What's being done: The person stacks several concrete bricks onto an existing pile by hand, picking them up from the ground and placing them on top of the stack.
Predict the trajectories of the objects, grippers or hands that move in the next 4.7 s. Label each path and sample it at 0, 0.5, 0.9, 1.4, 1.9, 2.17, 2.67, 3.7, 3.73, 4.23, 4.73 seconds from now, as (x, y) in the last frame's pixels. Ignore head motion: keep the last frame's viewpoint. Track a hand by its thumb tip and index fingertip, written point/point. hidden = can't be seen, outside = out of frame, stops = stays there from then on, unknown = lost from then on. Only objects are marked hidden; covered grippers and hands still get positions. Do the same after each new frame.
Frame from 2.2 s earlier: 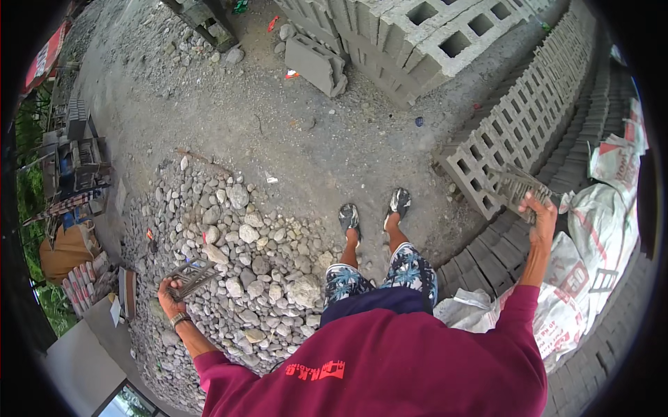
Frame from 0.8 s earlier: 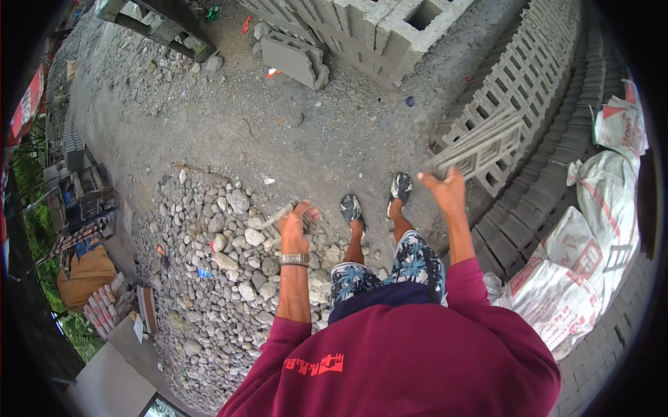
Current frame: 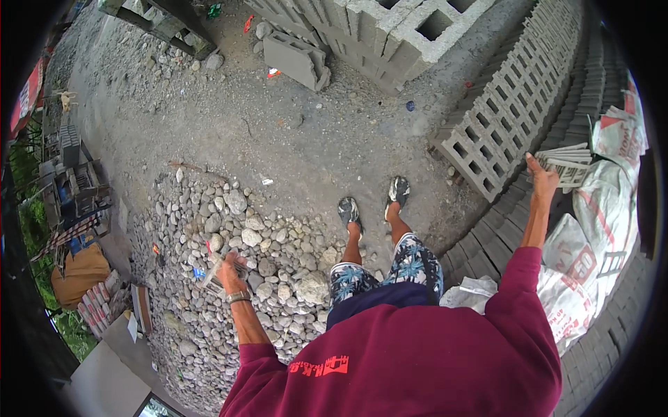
bunch of cement-coated ladder-shaped frames: (223, 272) (298, 223) (333, 236) (386, 211) (470, 210) (504, 229) (536, 176) (564, 138) (568, 144) (586, 73) outside
bunch of cement-coated ladder-shaped frames: (564, 167) (370, 188) (353, 211) (402, 209) (474, 214) (504, 232) (536, 179) (564, 141) (568, 147) (594, 77) outside
left hand: (231, 252)/(234, 252) (316, 226)/(320, 223) (335, 229)/(346, 226) (423, 212)/(415, 214) (533, 259)/(507, 233) (567, 285)/(535, 265) (604, 230)/(569, 218) unknown
right hand: (532, 155)/(534, 159) (358, 221)/(377, 214) (351, 230)/(367, 225) (409, 227)/(412, 208) (464, 194)/(455, 192) (488, 197)/(475, 190) unknown

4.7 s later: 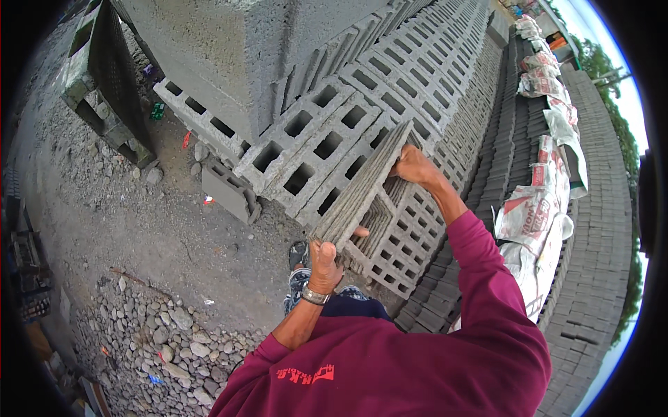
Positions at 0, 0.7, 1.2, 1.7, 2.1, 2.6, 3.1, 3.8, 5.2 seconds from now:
bunch of cement-coated ladder-shaped frames: (365, 193) (343, 190) (339, 190) (354, 168) (310, 166) (340, 178) (333, 185) (330, 186) (353, 171)
bunch of cement-coated ladder-shaped frames: (369, 196) (342, 192) (339, 192) (353, 170) (311, 169) (340, 180) (333, 187) (330, 188) (354, 173)
left hand: (326, 250)/(355, 224) (310, 244)/(309, 244) (300, 235)/(298, 236) (291, 223)/(271, 215) (277, 221)/(252, 209) (326, 246)/(308, 222) (322, 243)/(313, 238) (324, 243)/(314, 234) (450, 137)/(442, 131)
right hand: (391, 171)/(390, 164) (361, 173)/(362, 172) (357, 174)/(368, 161) (408, 309)/(406, 309) (410, 330)/(406, 332) (412, 223)/(414, 209) (384, 167)/(373, 157) (380, 157)/(377, 157) (437, 230)/(435, 232)

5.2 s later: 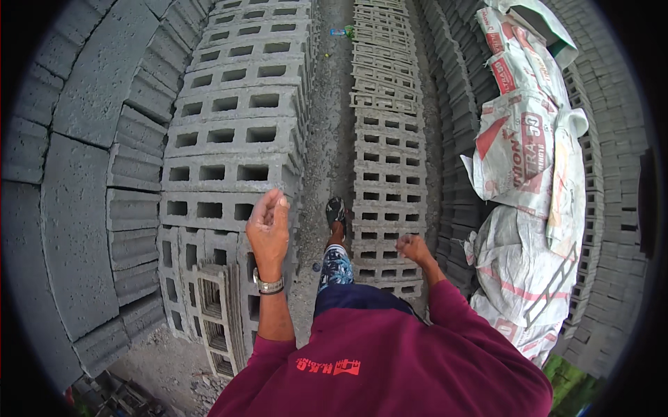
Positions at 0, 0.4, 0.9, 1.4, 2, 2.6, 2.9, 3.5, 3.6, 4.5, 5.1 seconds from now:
bunch of cement-coated ladder-shaped frames: (387, 99) (387, 99) (387, 99) (387, 99) (388, 99) (384, 77) (387, 68) (382, 63) (387, 62) (361, 26) (348, 53)
left hand: (284, 202)/(276, 193) (310, 146)/(307, 141) (324, 184)/(320, 185) (375, 109)/(369, 112) (358, 104)/(350, 107) (357, 76)/(349, 75) (359, 63)/(352, 62) (354, 54)/(347, 55) (355, 55)/(348, 55) (373, 33)/(371, 38) (348, 57)/(348, 61)
right hand: (397, 244)/(398, 243) (417, 199)/(419, 202) (406, 102)/(406, 108) (405, 59)/(403, 63) (415, 59)/(416, 65) (405, 62)/(406, 68) (407, 63)/(408, 69) (412, 62)/(414, 65) (411, 62)/(413, 66) (406, 25)/(407, 31) (355, 42)/(361, 43)

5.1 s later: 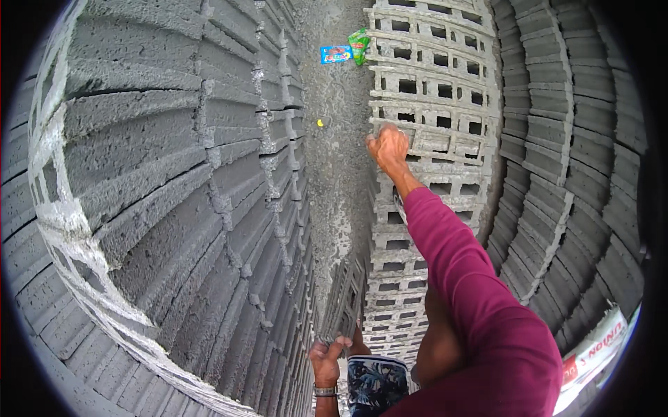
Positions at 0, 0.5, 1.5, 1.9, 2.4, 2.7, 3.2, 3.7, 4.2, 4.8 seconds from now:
bunch of cement-coated ladder-shaped frames: (342, 300) (346, 282) (352, 267) (353, 270) (351, 299) (347, 321) (333, 381) (328, 412) outside (334, 408)
bunch of cement-coated ladder-shaped frames: (430, 144) (436, 125) (435, 82) (429, 87) (436, 93) (445, 118) (505, 184) (387, 353) (419, 340) (493, 368)
left hand: (340, 340)/(341, 338) (345, 328)/(346, 325) (359, 309)/(357, 306) (356, 314)/(356, 310) (353, 325)/(356, 328) (350, 333)/(351, 333) (344, 355)/(343, 355) (348, 388)/(348, 384) (347, 404)/(349, 398) outside
right hand: (368, 137)/(382, 132) (372, 103)/(386, 102) (371, 54)/(381, 57) (365, 74)/(372, 76) (377, 99)/(387, 100) (404, 164)/(416, 156) (553, 226)/(546, 220) (407, 380)/(403, 371) (430, 376)/(428, 365) outside

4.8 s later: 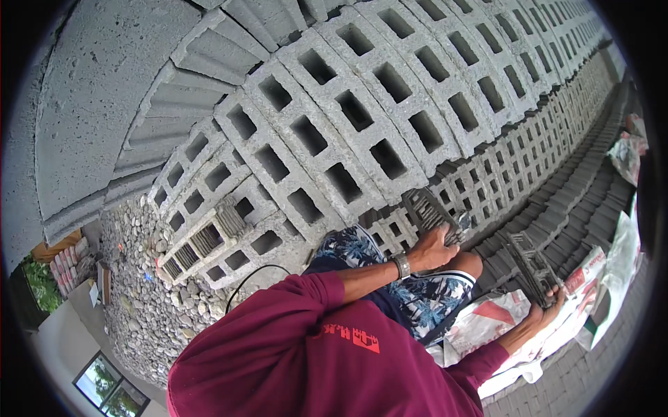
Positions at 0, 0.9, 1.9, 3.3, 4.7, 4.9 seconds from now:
bunch of cement-coated ladder-shaped frames: (431, 214) (339, 295) (184, 284) (165, 299) (204, 288) (175, 298)
bunch of cement-coated ladder-shaped frames: (532, 268) (382, 344) (341, 360) (372, 359) (277, 308) (350, 345)
left hand: (456, 244)/(447, 230) (353, 313)/(353, 308) (180, 284)/(181, 283) (179, 287)/(180, 288) (189, 294)/(191, 292) (168, 296)/(170, 296)
right hand: (562, 290)/(561, 288) (396, 363)/(397, 361) (362, 386)/(363, 383) (344, 328)/(352, 329) (302, 322)/(308, 318) (348, 344)/(354, 341)

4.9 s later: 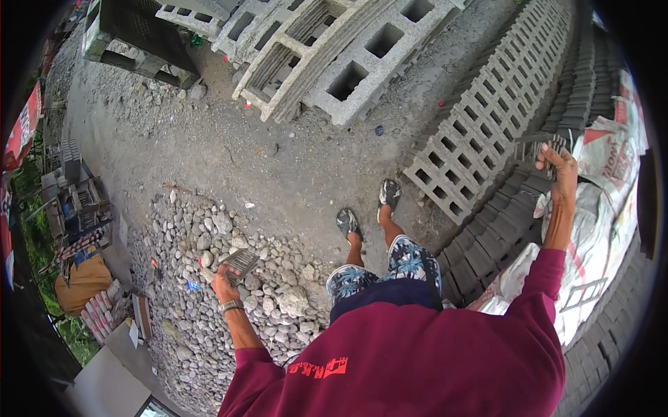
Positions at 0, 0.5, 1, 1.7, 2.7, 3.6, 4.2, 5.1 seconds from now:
bunch of cement-coated ladder-shaped frames: (239, 264) (334, 199) (357, 226) (405, 212) (483, 237) (306, 26) (290, 28) (304, 25)
bunch of cement-coated ladder-shaped frames: (543, 152) (367, 196) (390, 201) (418, 218) (483, 239) (307, 29) (291, 31) (308, 27)
left hand: (226, 262)/(230, 262) (333, 203)/(332, 204) (357, 226)/(364, 227) (419, 212)/(409, 205) (543, 303)/(526, 265) (244, 85)/(249, 133) (227, 89)/(229, 116) (254, 73)/(246, 68)
right hand: (542, 146)/(542, 146) (365, 231)/(374, 220) (380, 221)/(394, 218) (406, 231)/(414, 207) (452, 208)/(431, 204) outside outside outside

